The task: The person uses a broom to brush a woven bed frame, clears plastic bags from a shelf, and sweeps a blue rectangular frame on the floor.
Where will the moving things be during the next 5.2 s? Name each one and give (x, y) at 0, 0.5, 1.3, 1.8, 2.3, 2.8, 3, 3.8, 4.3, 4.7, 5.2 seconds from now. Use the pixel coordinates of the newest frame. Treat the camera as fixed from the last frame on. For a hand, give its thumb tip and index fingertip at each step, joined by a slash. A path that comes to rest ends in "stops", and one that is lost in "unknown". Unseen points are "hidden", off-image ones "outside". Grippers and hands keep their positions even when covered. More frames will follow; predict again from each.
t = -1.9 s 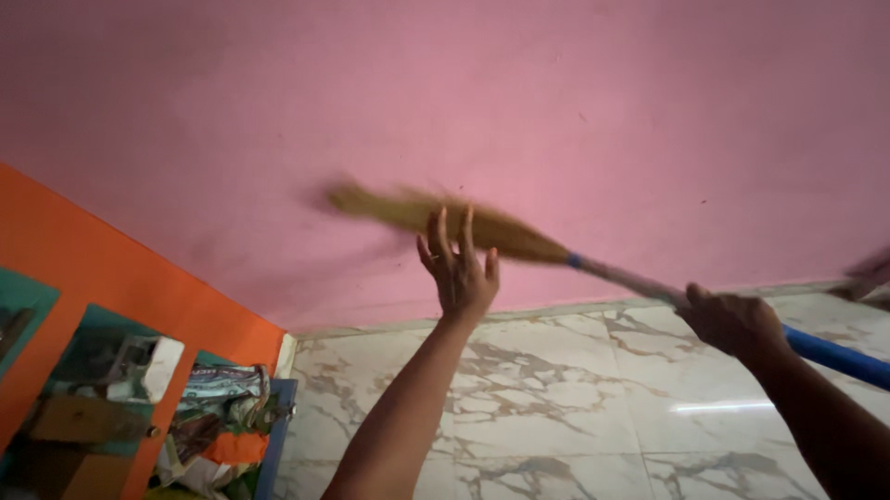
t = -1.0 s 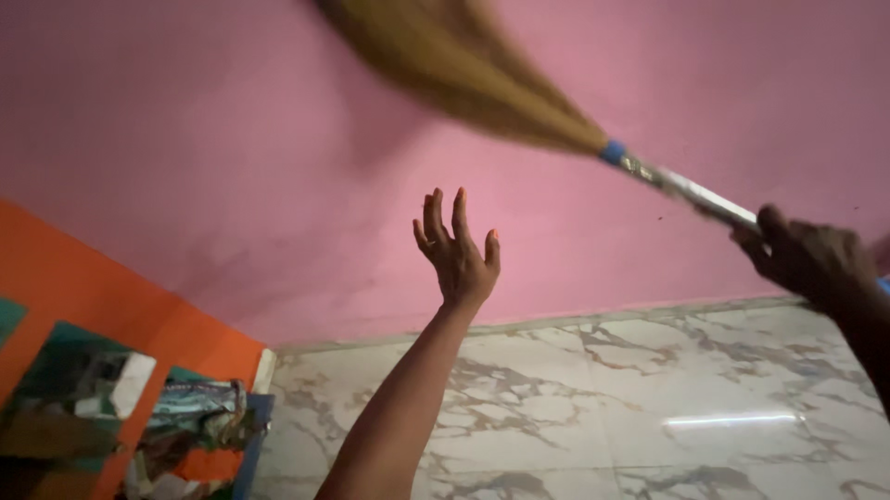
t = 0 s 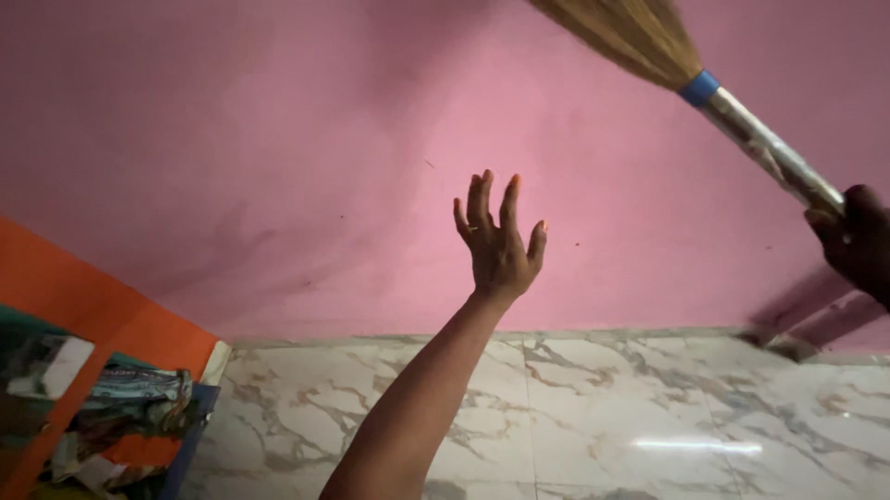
grass broom with blue handle: (699, 89) (697, 342) (688, 224) (733, 295) (781, 215) (826, 310) outside outside outside (828, 267) outside
left hand: (544, 223)/(513, 178) (516, 248)/(484, 208) (561, 241)/(526, 197) (639, 269)/(608, 226) (695, 265)/(669, 216) (712, 275)/(684, 228) (814, 271)/(806, 215) (814, 268)/(818, 200) (700, 244)/(700, 183) (591, 276)/(584, 226) (610, 272)/(603, 223)
right hand: (806, 219)/(836, 228) (787, 366)/(821, 365) (839, 300)/(876, 287) outside outside outside outside outside outside/(888, 253) (737, 331)/(707, 344) (825, 313)/(789, 338)

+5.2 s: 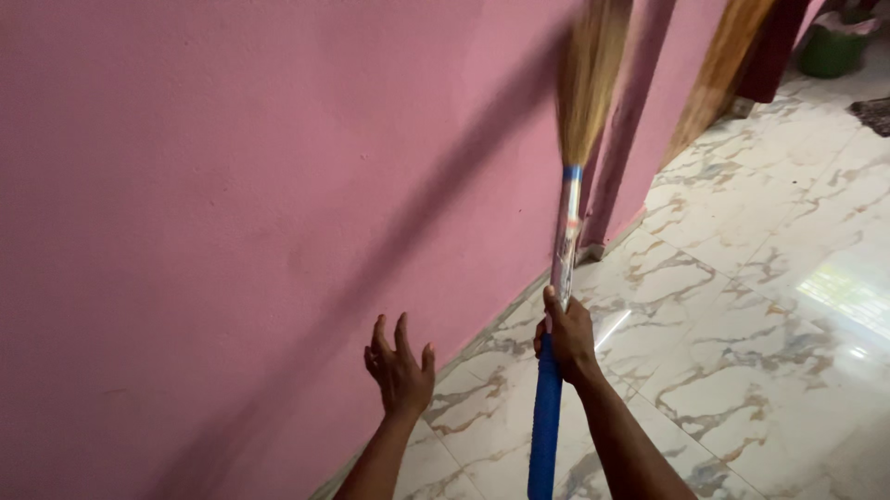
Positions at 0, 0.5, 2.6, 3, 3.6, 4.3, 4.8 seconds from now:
grass broom with blue handle: (573, 174) (570, 234) (585, 323) (425, 468) outside outside outside
left hand: (431, 345)/(400, 313) (438, 368)/(412, 335) (396, 444)/(366, 421) (331, 485)/(299, 462) outside outside outside
right hand: (550, 289)/(551, 316) (561, 313)/(565, 336) (612, 391)/(593, 365) outside outside outside outside

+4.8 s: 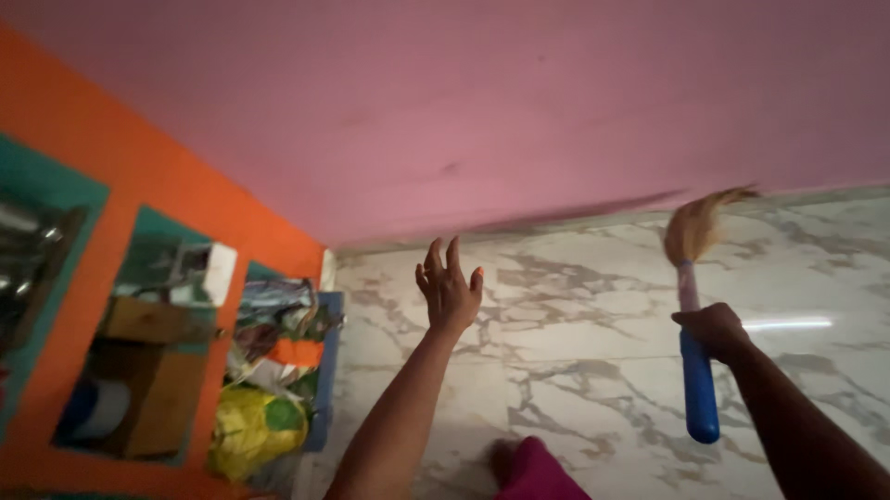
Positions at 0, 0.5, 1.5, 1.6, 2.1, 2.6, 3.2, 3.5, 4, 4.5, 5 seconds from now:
grass broom with blue handle: (686, 268) (353, 309) (339, 304) (352, 294) (536, 298) (581, 295) (511, 339) (421, 407) outside outside outside
left hand: (480, 271)/(457, 238) (373, 267)/(350, 237) (308, 286)/(284, 258) (314, 289)/(294, 259) (328, 314)/(304, 286) (382, 347)/(357, 313) (329, 409)/(301, 374) (251, 452)/(219, 419) outside/(206, 489) outside outside
right hand: (669, 315)/(682, 332) (401, 354)/(409, 346) (369, 351)/(383, 343) (380, 338)/(392, 333) (524, 354)/(527, 373) (608, 426)/(597, 427) outside/(549, 484) outside outside outside outside

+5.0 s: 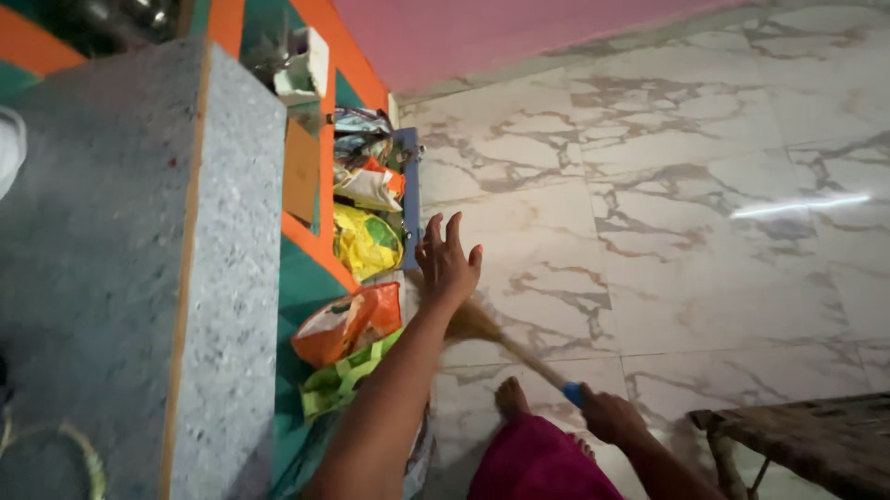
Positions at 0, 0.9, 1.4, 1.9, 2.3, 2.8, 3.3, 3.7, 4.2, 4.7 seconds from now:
grass broom with blue handle: (502, 339) (487, 355) (688, 298) (472, 345) (529, 264) (465, 298) (745, 263) (561, 276) (712, 348) (636, 341)
left hand: (478, 249)/(456, 213) (480, 301)/(455, 266) (464, 314)/(443, 282) (464, 310)/(440, 278) (455, 314)/(431, 281) (472, 310)/(448, 278) (476, 319)/(454, 287) (534, 302)/(516, 268) (534, 322)/(519, 284) (503, 368)/(483, 329)
right hand: (588, 410)/(586, 385) (587, 430)/(585, 408) (687, 386)/(705, 385) (579, 426)/(568, 392) (572, 356)/(577, 342) (539, 357)/(540, 347) (715, 327)/(721, 345) (626, 392)/(638, 367) (714, 460)/(724, 471) (672, 474)/(685, 465)

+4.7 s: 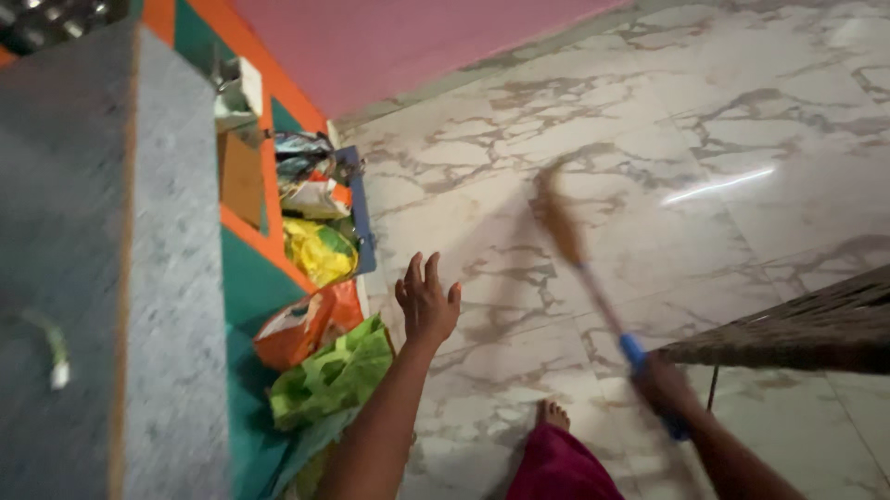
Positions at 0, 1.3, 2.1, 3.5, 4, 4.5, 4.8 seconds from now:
grass broom with blue handle: (580, 265) (467, 442) (579, 362) (434, 321) (647, 185) (500, 178) (455, 219)
left hand: (458, 287)/(434, 254) (486, 387)/(460, 352) (481, 400)/(452, 366) (429, 290)/(404, 261) (433, 248)/(404, 223) (441, 209)/(415, 184) (427, 191)/(400, 164)
right hand: (629, 373)/(639, 365) outside (648, 481)/(656, 464) (543, 385)/(541, 371) (665, 260)/(677, 270) (583, 260)/(588, 250) (546, 274)/(547, 262)

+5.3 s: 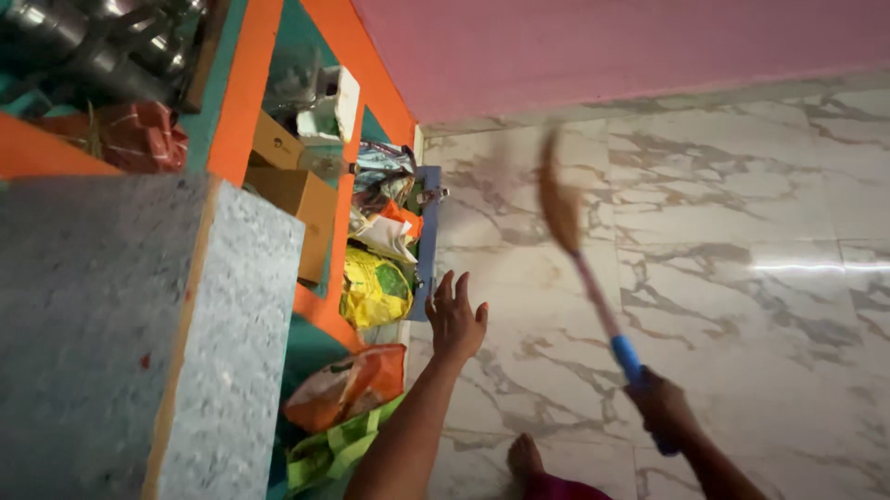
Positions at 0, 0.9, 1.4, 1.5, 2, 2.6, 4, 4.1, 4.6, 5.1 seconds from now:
grass broom with blue handle: (576, 256) (511, 177) (500, 220) (504, 224) (573, 243) (445, 286) stops
white and orange bag: (387, 232) (387, 232) (387, 232) (387, 232) (387, 232) (387, 232) (395, 229) (393, 226) (389, 216) (393, 215)
left hand: (485, 307)/(465, 274) (496, 283)/(477, 258) (498, 298)/(485, 274) (499, 298)/(486, 276) (503, 299)/(493, 280) (470, 276)/(457, 258) (361, 238)/(353, 236) stops
right hand: (627, 389)/(639, 385) (549, 301)/(554, 298) (547, 320)/(554, 309) (554, 321)/(564, 313) (622, 338)/(634, 340) (535, 265)/(536, 247) (409, 270)/(405, 240) (404, 266)/(399, 234) (401, 240)/(403, 232) (407, 240)/(411, 233)

